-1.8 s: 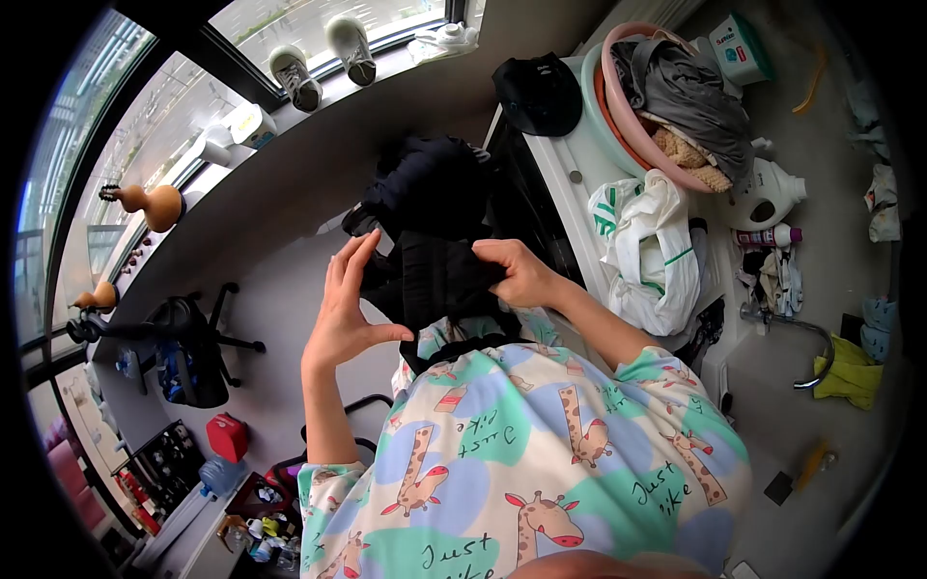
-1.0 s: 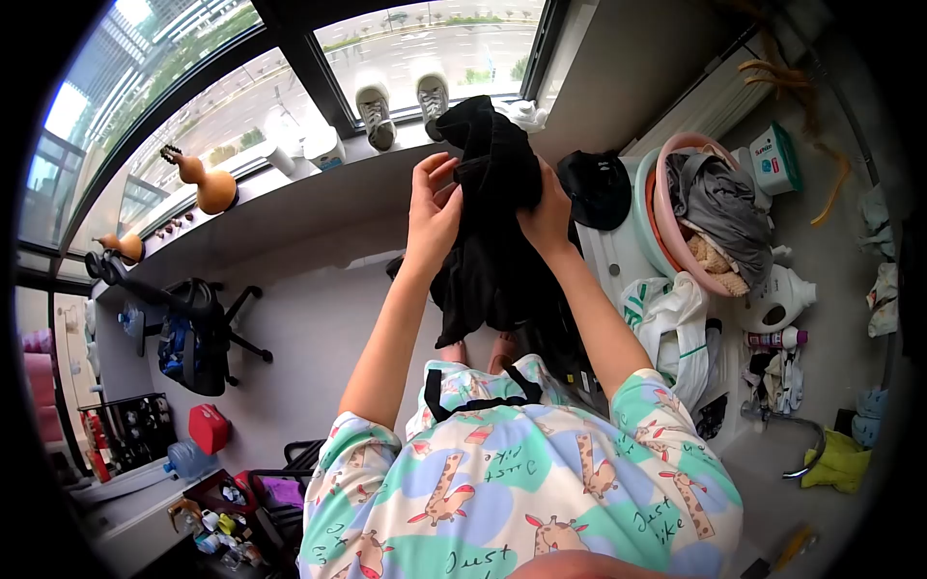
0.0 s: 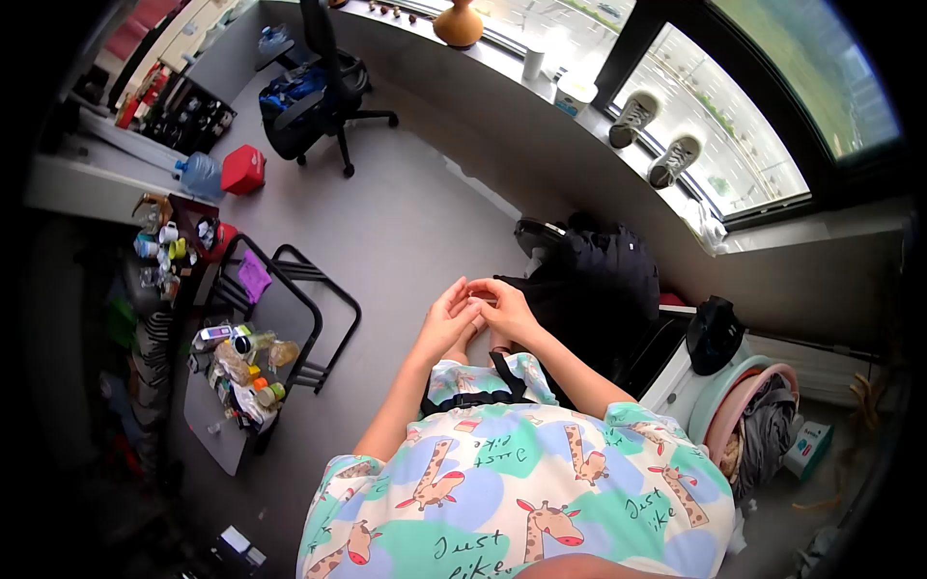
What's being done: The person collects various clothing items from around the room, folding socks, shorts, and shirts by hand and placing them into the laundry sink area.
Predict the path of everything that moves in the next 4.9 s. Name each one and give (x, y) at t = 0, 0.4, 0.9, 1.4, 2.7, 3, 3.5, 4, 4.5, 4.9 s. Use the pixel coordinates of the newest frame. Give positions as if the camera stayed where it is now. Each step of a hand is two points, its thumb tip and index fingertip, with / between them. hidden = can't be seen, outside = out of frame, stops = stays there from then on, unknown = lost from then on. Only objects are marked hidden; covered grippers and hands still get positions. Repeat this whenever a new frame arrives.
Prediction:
left hand: (478, 305)/(466, 279) (370, 369)/(357, 349) (259, 499)/(251, 489) (218, 521)/(216, 514) (167, 535)/(167, 532) (154, 519)/(154, 515) (115, 468)/(113, 461) (104, 423)/(104, 420) (104, 394)/(106, 393) (98, 411)/(98, 412)
right hand: (475, 299)/(473, 285) (365, 362)/(361, 352) (248, 500)/(253, 492) (212, 522)/(214, 515) (166, 535)/(167, 532) (154, 519)/(154, 515) (124, 467)/(126, 464) (105, 434)/(106, 431) (107, 424)/(108, 423) (99, 414)/(99, 412)

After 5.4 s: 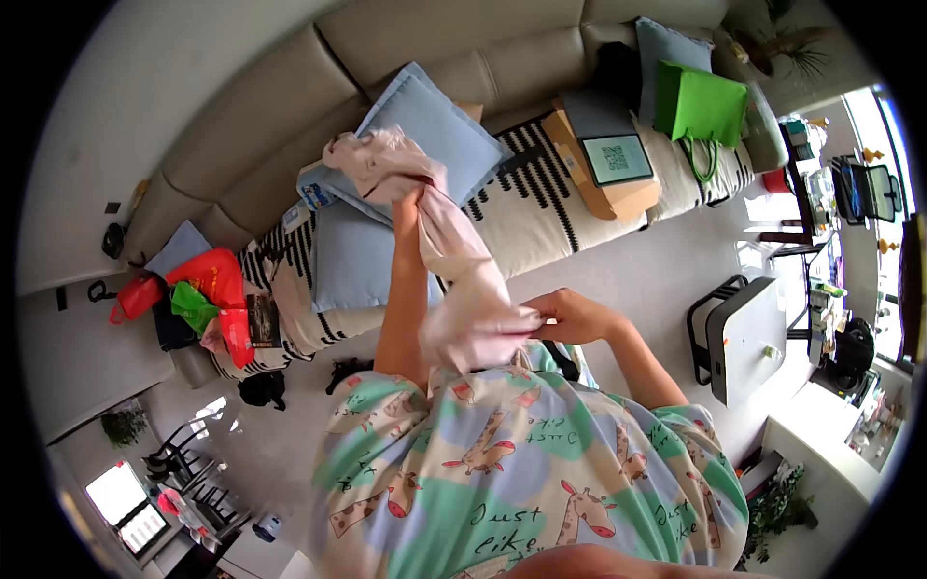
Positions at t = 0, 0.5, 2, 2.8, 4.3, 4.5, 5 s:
pale pink garment with maroon trim: (449, 239) (608, 234) (601, 296) (633, 281) (558, 261) (604, 273) (561, 371)
left hand: (420, 181)/(424, 173) (551, 350)/(555, 293) (626, 336)/(659, 307) (653, 242)/(656, 223) (459, 172)/(454, 164) (541, 283)/(547, 270) (516, 392)/(517, 365)
right hand: (532, 334)/(522, 321) (596, 241)/(599, 217) (582, 300)/(596, 273) (685, 244)/(658, 207) (678, 342)/(675, 333) (658, 341)/(692, 317) (611, 392)/(609, 376)

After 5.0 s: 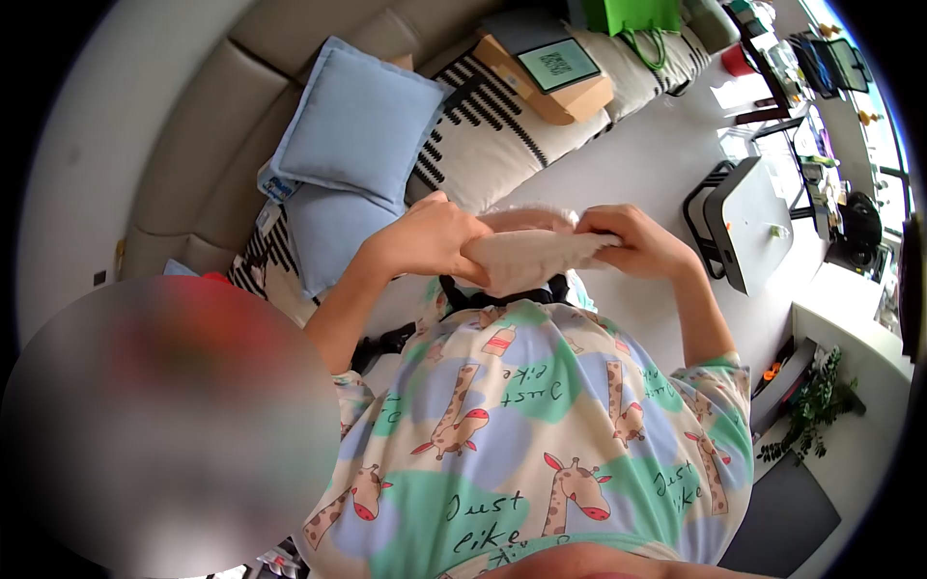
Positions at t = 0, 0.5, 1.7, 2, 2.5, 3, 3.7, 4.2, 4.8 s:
pale pink garment with maroon trim: (530, 252) (590, 255) (790, 404) (808, 365) (847, 327) (867, 306) (879, 289) (889, 305) (889, 305)
left hand: (482, 282)/(477, 254) (615, 232)/(613, 208) (815, 350)/(814, 351) (840, 343)/(842, 332) (873, 349)/(876, 346) (888, 329)/(891, 326) (896, 288)/(895, 287) (897, 285)/(895, 281) (898, 265)/(894, 253)
right hand: (589, 257)/(580, 239) (677, 298)/(685, 289) (826, 454)/(826, 457) (828, 409)/(831, 413) (858, 351)/(866, 338) (878, 314)/(879, 311) (895, 308)/(894, 303) (899, 293)/(898, 293) (897, 261)/(893, 253)

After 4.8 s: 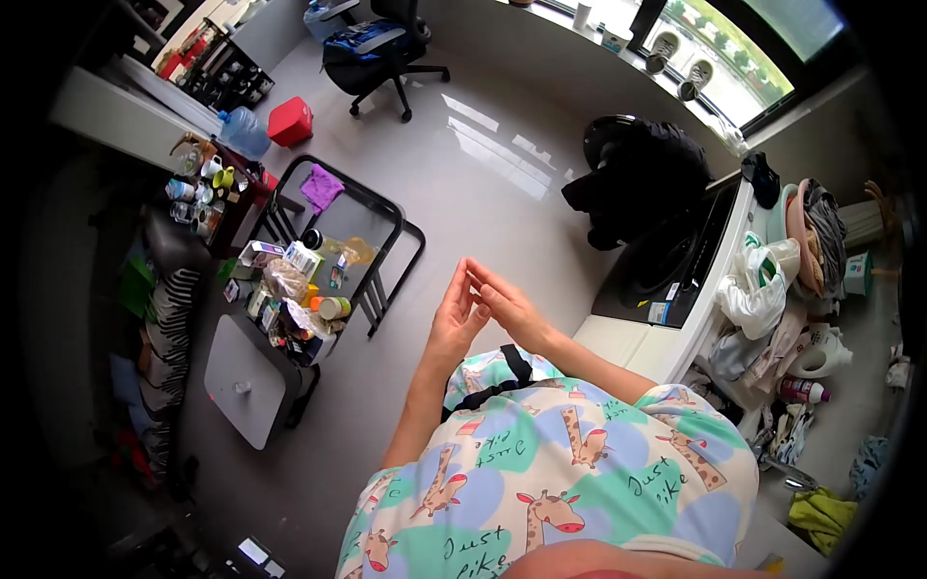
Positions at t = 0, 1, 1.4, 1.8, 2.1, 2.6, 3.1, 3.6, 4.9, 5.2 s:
green tote bag: (138, 287) (138, 287) (138, 287) (138, 287) (138, 287) (138, 287) (138, 287) (147, 284) (119, 362) (119, 362)
left hand: (489, 304)/(464, 263) (187, 469)/(191, 464) (190, 501)/(190, 495) (169, 496)/(165, 489) (148, 481)/(147, 475) (120, 423)/(124, 419) (120, 342)/(124, 342) (134, 310)/(136, 312) (127, 293)/(130, 296) (106, 314)/(108, 316)
right hand: (484, 288)/(470, 263) (184, 469)/(193, 465) (190, 500)/(195, 497) (164, 493)/(169, 493) (142, 476)/(146, 477) (116, 418)/(118, 417) (132, 312)/(135, 311) (147, 279)/(150, 274) (120, 309)/(122, 310) (114, 301)/(116, 302)

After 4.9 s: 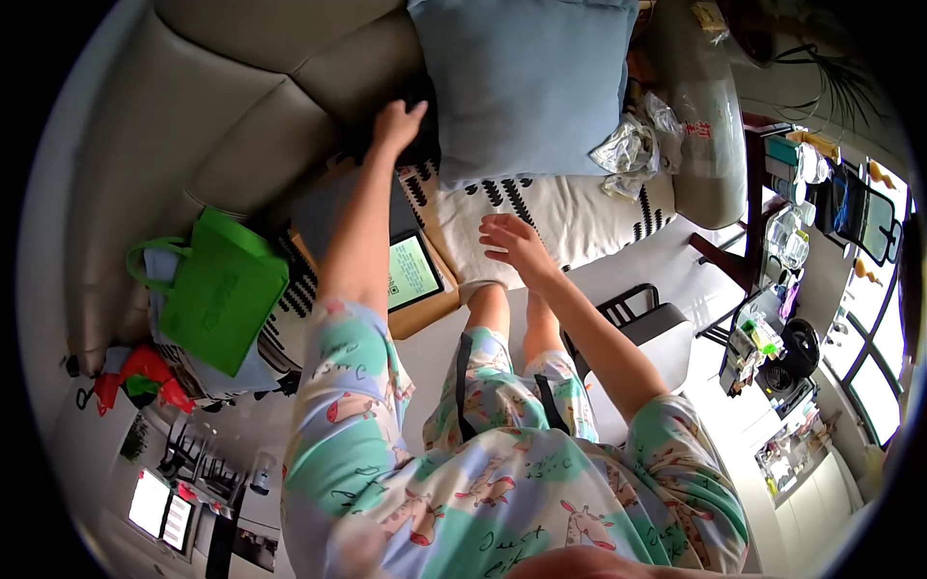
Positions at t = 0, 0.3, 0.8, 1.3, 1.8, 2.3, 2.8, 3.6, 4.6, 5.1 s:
black garment with white stripe: (406, 130) (515, 230) (568, 313) (653, 353) (657, 393) (655, 422) (649, 453) (589, 532) (592, 518) (551, 490)
left hand: (423, 102)/(405, 103) (565, 329)/(556, 328) (571, 377)/(542, 327) (649, 451)/(679, 405) (671, 517)/(709, 480) (699, 484)/(715, 457) (633, 449)/(649, 412) (623, 543)/(607, 538) (603, 545)/(600, 541) (547, 532)/(550, 518)
right hand: (490, 225)/(483, 220) (534, 210)/(506, 196) (624, 348)/(608, 319) (653, 445)/(651, 445) (652, 401)/(659, 372) (706, 478)/(688, 472) (674, 544)/(684, 526) (596, 558)/(597, 553) (594, 533)/(595, 531) (573, 503)/(566, 496)

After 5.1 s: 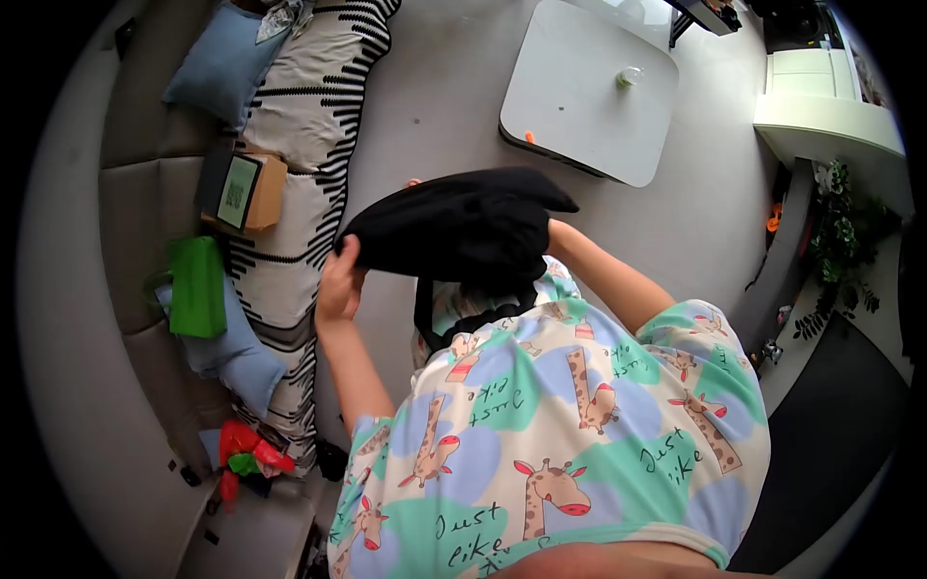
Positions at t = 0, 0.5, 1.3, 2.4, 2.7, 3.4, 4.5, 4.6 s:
black garment with white stripe: (463, 229) (369, 148) (394, 159) (494, 121) (504, 136) (728, 263) (879, 146) hidden
small gray coin: (417, 120) (417, 120) (415, 121) (528, 117) (528, 117) (528, 117) hidden hidden
left hand: (344, 237)/(368, 221) (365, 168)/(373, 178) (412, 123)/(413, 122) (479, 142)/(476, 137) (503, 169)/(501, 164) (678, 241)/(669, 230) unknown
right hand: (490, 206)/(472, 208) (447, 154)/(452, 151) (416, 120)/(417, 118) (518, 114)/(516, 110) (488, 188)/(497, 167) (775, 308)/(779, 308) (878, 148)/(881, 146) unknown

